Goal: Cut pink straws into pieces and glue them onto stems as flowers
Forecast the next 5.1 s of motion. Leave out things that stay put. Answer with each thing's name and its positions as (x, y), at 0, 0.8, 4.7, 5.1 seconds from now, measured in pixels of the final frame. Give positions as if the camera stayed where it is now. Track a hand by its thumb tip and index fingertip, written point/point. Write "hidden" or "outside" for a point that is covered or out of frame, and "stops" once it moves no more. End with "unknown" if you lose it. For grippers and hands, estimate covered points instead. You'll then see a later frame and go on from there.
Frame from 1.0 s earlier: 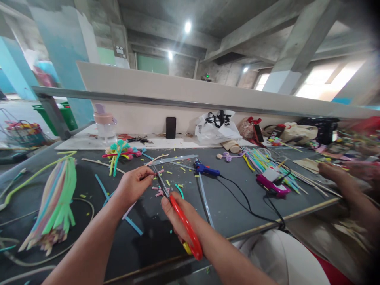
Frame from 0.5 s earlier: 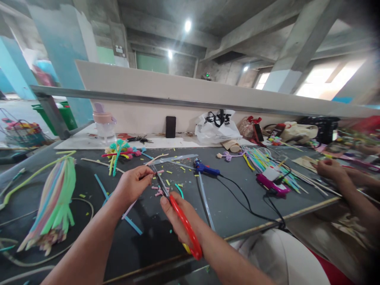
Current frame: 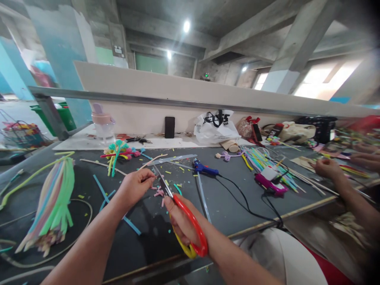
red and yellow scissors: (178, 212) (203, 215) (114, 161) (126, 155)
left hand: (185, 177)/(185, 182) (193, 179)/(195, 168) (158, 143)/(156, 143) (183, 160)/(184, 162)
right hand: (199, 192)/(199, 206) (222, 192)/(208, 207) unknown

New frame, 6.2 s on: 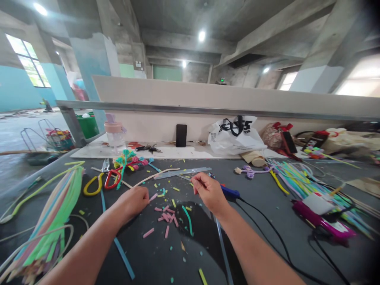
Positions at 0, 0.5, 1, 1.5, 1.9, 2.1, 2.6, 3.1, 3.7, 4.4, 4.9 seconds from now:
long pale pink stem: (151, 199) (158, 220) (169, 211) (174, 206) (178, 203) (173, 192) (159, 202) (158, 202) (161, 211) (162, 214) (162, 215)
blue hot glue gun: (228, 192) (228, 192) (228, 192) (228, 192) (228, 192) (228, 192) (212, 183) (219, 181) (209, 194) (205, 200) (205, 201)
left hand: (178, 198)/(176, 202) (207, 202)/(203, 203) (212, 201)/(205, 210) (213, 199)/(211, 203) (214, 198)/(209, 206) (207, 189)/(202, 196) (199, 184)/(195, 192) (197, 182)/(194, 192) (201, 187)/(198, 190) (204, 189)/(199, 190) (205, 190)/(199, 191)
right hand: (224, 178)/(224, 183) (209, 196)/(210, 196) (208, 197)/(212, 200) (209, 192)/(214, 196) (210, 191)/(214, 195) (233, 177)/(230, 170) (255, 192)/(247, 176) (248, 181)/(242, 182) (226, 197)/(223, 198) (221, 202)/(224, 201) (221, 202)/(223, 201)

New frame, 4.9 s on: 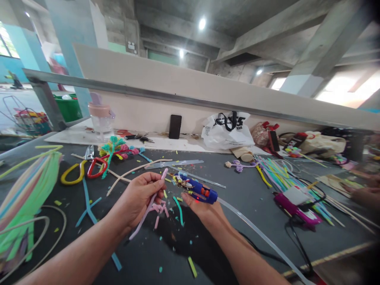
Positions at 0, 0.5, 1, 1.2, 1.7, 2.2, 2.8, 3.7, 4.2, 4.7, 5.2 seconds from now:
long pale pink stem: (150, 205) (148, 204) (148, 205) (148, 205) (152, 205) (149, 196) (147, 196) (143, 198) (150, 201) stops
blue hot glue gun: (199, 191) (197, 191) (197, 192) (198, 191) (210, 180) (202, 177) (207, 180) (220, 187) stops
short green fuzzy stem: (180, 211) (180, 211) (180, 211) (180, 211) (180, 211) (180, 211) (180, 211) (172, 202) (177, 201) stops
left hand: (199, 179)/(193, 180) (197, 178)/(192, 180) (198, 179)/(193, 181) (198, 179)/(194, 181) (196, 182)/(195, 182) (188, 174)/(185, 177) (187, 175)/(185, 178) (188, 175)/(186, 180) (197, 180)/(194, 185) stops
right hand: (214, 192)/(217, 191) (211, 196)/(212, 191) (212, 195)/(214, 192) (212, 195)/(214, 192) (227, 182)/(225, 184) (237, 185)/(237, 177) (246, 189)/(245, 180) (212, 205)/(212, 205) (199, 212)/(197, 211) (203, 206)/(196, 207) (201, 212)/(199, 212)

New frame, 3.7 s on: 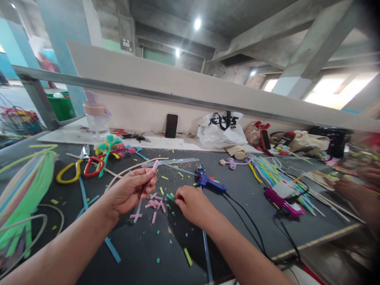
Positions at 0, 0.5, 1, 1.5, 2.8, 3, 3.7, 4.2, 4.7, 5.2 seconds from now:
long pale pink stem: (142, 193) (149, 196) (149, 197) (149, 197) (162, 190) (161, 191) (165, 191) (165, 191) (165, 184) (167, 185)
small cut pink piece: hidden hidden (166, 206) (166, 208) (172, 183) (172, 184) (172, 187) (171, 186) (171, 180) (172, 182)
left hand: (185, 171)/(184, 176) (194, 176)/(191, 181) (194, 177)/(192, 182) (194, 177)/(191, 182) (197, 185)/(194, 187) (197, 186)/(194, 189) (199, 189)/(197, 192) (201, 187)/(195, 192) (201, 180)/(193, 188) (203, 183)/(196, 189)
right hand: (208, 200)/(208, 200) (196, 207)/(194, 206) (200, 201)/(193, 202) (198, 206)/(196, 206) (207, 183)/(206, 186) (207, 184)/(206, 187) (208, 185)/(204, 189) (206, 185)/(205, 188) (206, 182)/(206, 182) (207, 182)/(207, 186)

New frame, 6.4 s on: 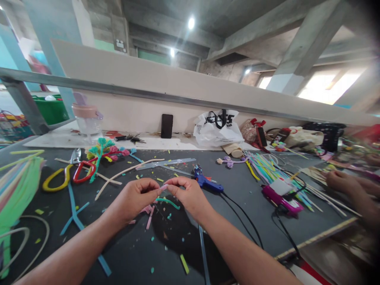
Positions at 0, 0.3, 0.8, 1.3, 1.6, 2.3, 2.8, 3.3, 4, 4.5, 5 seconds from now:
long pale pink stem: (159, 191) (160, 191) (159, 190) (162, 192) (162, 192) (136, 216) (135, 216) (136, 220) stops
blue hot glue gun: (205, 182) (205, 182) (205, 182) (205, 182) (205, 182) (198, 179) (205, 170) (202, 186) (197, 193) (196, 193) (194, 194)
small cut pink piece: (164, 187) (165, 188) (164, 186) (165, 189) (165, 189) (158, 180) (157, 178) (160, 180) stops
left hand: (195, 188)/(190, 194) (195, 189)/(190, 197) (196, 186)/(188, 195) (198, 190)/(194, 196) (198, 191)/(194, 195) (189, 185)/(187, 189) (187, 184)/(187, 186) (189, 186)/(189, 188) (189, 186)/(189, 189) stops
right hand: (198, 185)/(195, 184) (198, 186)/(197, 188) (198, 183)/(195, 188) (199, 186)/(197, 191) (199, 186)/(198, 191) (244, 190)/(235, 174) (243, 180)/(243, 163) (229, 193)/(223, 192) (221, 203)/(220, 211) (219, 204)/(221, 206) (220, 205)/(223, 191)

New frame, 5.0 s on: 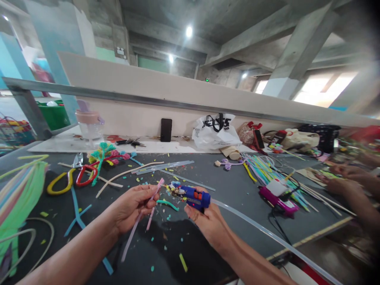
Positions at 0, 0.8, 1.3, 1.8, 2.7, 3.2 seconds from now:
long pale pink stem: (138, 220) (139, 219) (139, 218) (135, 213) (125, 208) (123, 207)
blue hot glue gun: (194, 196) (194, 196) (193, 195) (189, 198) (182, 200) (184, 201)
small cut pink piece: (161, 182) (161, 183) (160, 183) (153, 176) (141, 171) (139, 172)
left hand: (188, 188)/(187, 192) (189, 188)/(187, 193) (190, 189)/(186, 193) (182, 182)/(180, 186) (175, 177)/(171, 178) (174, 178)/(172, 180)
right hand: (218, 205)/(221, 192) (218, 205)/(222, 191) (219, 203)/(222, 191) (224, 206)/(223, 187) (238, 204)/(214, 189) (176, 214)/(175, 212)

